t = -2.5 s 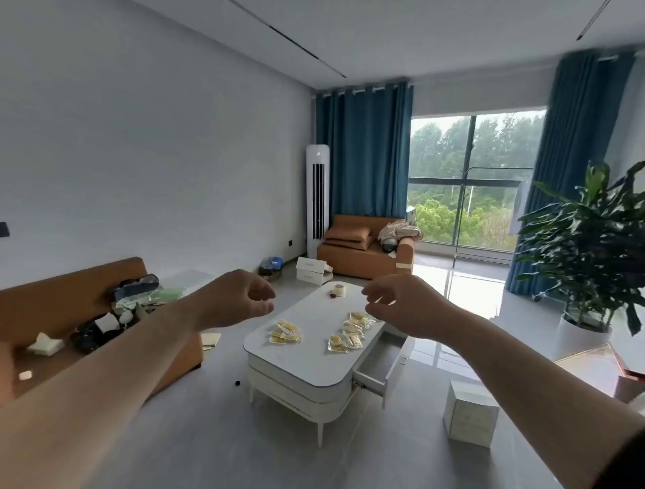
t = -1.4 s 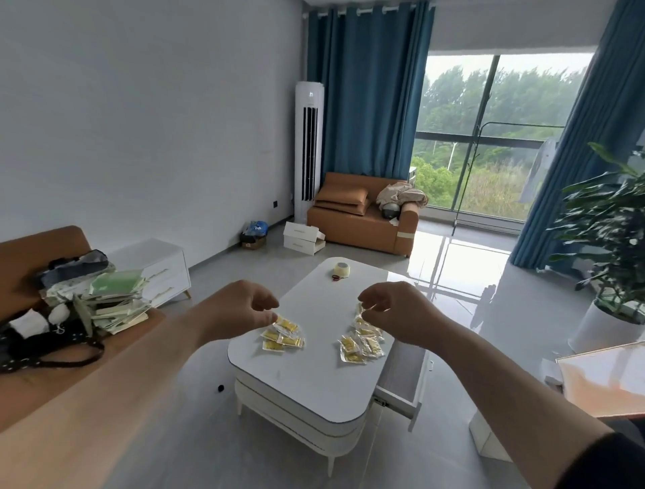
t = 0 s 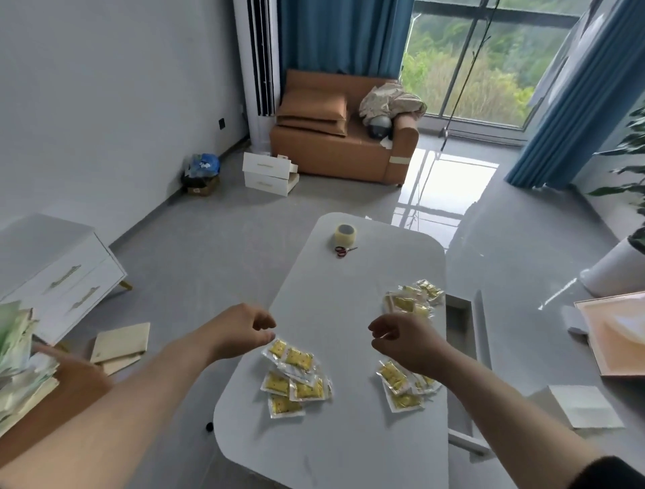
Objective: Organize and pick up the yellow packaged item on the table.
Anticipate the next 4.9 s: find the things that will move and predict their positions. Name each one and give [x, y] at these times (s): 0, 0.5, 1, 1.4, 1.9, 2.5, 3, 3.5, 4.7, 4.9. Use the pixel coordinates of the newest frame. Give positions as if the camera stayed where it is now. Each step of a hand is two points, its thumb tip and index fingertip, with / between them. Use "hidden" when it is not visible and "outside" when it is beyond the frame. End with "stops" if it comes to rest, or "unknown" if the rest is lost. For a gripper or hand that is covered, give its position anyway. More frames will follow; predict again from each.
stack of yellow packets: [298, 359] [298, 359] [298, 359] [300, 360] [289, 356] [281, 355] [278, 355] [269, 351] [267, 370] [268, 374]
stack of yellow packets: hidden hidden hidden hidden [307, 365] [302, 359] [304, 362] [310, 384] [308, 390] [313, 385]
left hand: [276, 335]/[275, 328] [296, 319]/[295, 317] [296, 336]/[297, 332] [302, 364]/[302, 350] [288, 359]/[295, 346] [279, 362]/[279, 350] [276, 361]/[276, 352] [266, 357]/[269, 350] [267, 373]/[268, 365] [269, 374]/[270, 368]
right hand: [374, 341]/[367, 330] [347, 329]/[344, 324] [318, 360]/[317, 354] [319, 375]/[313, 369] [319, 377]/[314, 372] [309, 358]/[311, 346] [306, 358]/[308, 352] [315, 380]/[311, 374] [308, 392]/[312, 381] [313, 389]/[318, 381]

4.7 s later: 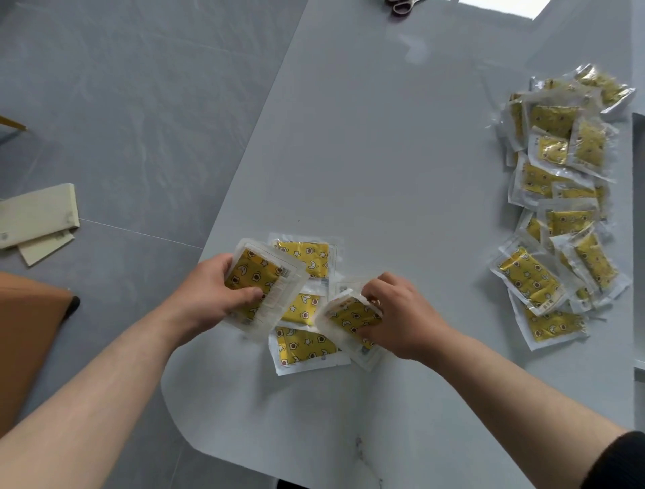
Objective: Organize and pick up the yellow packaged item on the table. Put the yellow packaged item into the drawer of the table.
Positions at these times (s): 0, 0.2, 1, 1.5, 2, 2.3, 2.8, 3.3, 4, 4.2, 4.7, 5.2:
stack of yellow packets: [258, 282] [260, 294] [206, 283] hidden hidden hidden hidden hidden hidden hidden hidden hidden
stack of yellow packets: [355, 321] [367, 316] outside hidden hidden hidden hidden hidden hidden hidden hidden hidden
left hand: [259, 292]/[258, 273] [263, 296]/[262, 283] [228, 258]/[255, 250] unknown
right hand: [355, 326]/[359, 300] [367, 325]/[376, 306] outside unknown

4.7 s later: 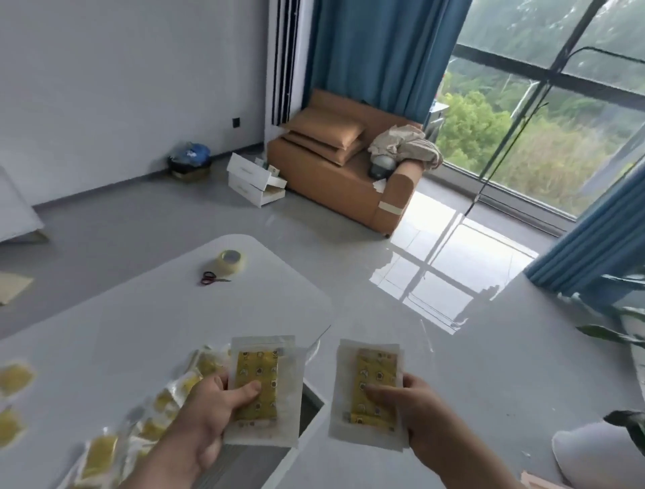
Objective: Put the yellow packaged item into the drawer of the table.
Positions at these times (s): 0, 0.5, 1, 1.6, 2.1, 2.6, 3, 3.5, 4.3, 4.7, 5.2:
stack of yellow packets: [259, 388] [162, 431] [171, 428] [134, 448] outside outside outside outside outside stops
stack of yellow packets: [373, 390] [255, 356] [230, 382] [192, 399] [215, 445] [221, 478] outside outside outside stops
left hand: [261, 390]/[266, 381] [165, 419]/[156, 408] [179, 416]/[175, 410] [154, 449]/[149, 441] outside outside outside outside outside outside outside
right hand: [364, 398]/[363, 387] [250, 360]/[245, 353] [223, 382]/[219, 383] [191, 406]/[188, 405] [214, 453]/[209, 455] [225, 485]/[222, 483] outside outside/[206, 486] outside outside outside

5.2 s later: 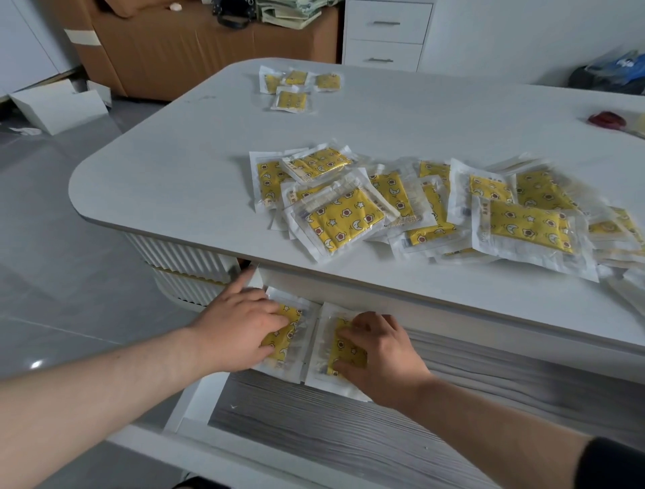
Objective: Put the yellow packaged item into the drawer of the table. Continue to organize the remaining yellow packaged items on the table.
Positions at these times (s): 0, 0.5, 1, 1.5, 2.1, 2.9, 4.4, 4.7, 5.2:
left hand: [276, 354]/[286, 328] [268, 345]/[271, 329] [282, 347]/[290, 316] [280, 343]/[283, 329] [407, 323]/[430, 295] [371, 336]/[386, 311] unknown
right hand: [333, 360]/[335, 333] [325, 358]/[327, 325] [326, 349]/[333, 319] [345, 365]/[343, 347] [534, 374]/[515, 346] [475, 335]/[461, 307] unknown

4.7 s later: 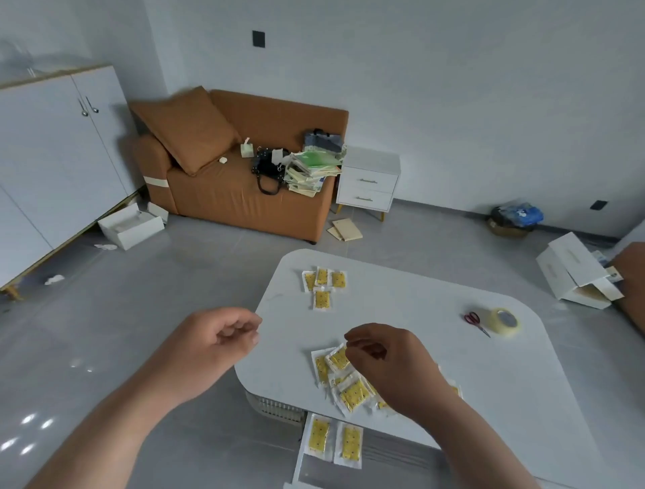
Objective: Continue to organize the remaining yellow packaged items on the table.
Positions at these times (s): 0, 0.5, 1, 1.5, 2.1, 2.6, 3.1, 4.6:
left hand: [256, 337]/[265, 326] [173, 284]/[180, 274] [175, 207]/[178, 199] [180, 162]/[183, 156] [255, 151]/[259, 148] [312, 153]/[316, 150] [347, 164]/[349, 160] [335, 280]/[346, 278]
right hand: [349, 350]/[340, 338] [252, 294]/[249, 289] [238, 220]/[236, 216] [229, 183]/[233, 183] [288, 186]/[286, 181] [331, 183]/[334, 185] [340, 190]/[345, 196] [320, 296]/[327, 301]

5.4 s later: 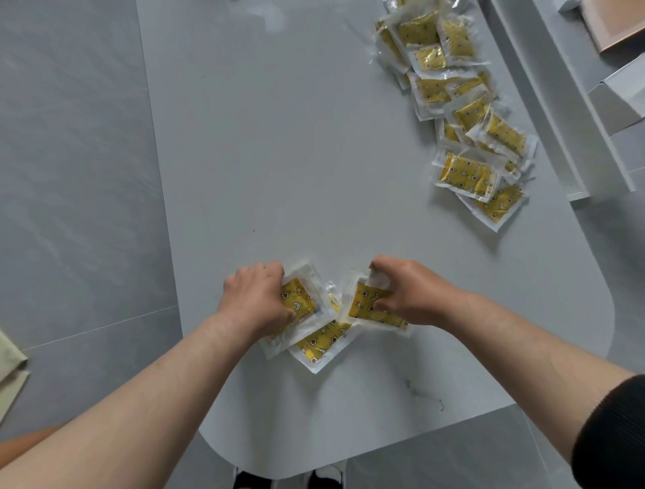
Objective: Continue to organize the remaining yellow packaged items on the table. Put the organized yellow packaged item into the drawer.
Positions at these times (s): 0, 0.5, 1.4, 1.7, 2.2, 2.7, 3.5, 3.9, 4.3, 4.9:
stack of yellow packets: [295, 301] [237, 309] [131, 345] outside hidden hidden hidden hidden hidden hidden
stack of yellow packets: [377, 305] [330, 340] [314, 333] [343, 266] hidden hidden hidden hidden hidden hidden
left hand: [292, 306]/[278, 282] [240, 315]/[228, 303] [145, 351]/[145, 330] unknown
right hand: [373, 303]/[368, 275] [330, 328]/[307, 318] [316, 334]/[318, 311] [367, 233]/[379, 170] unknown

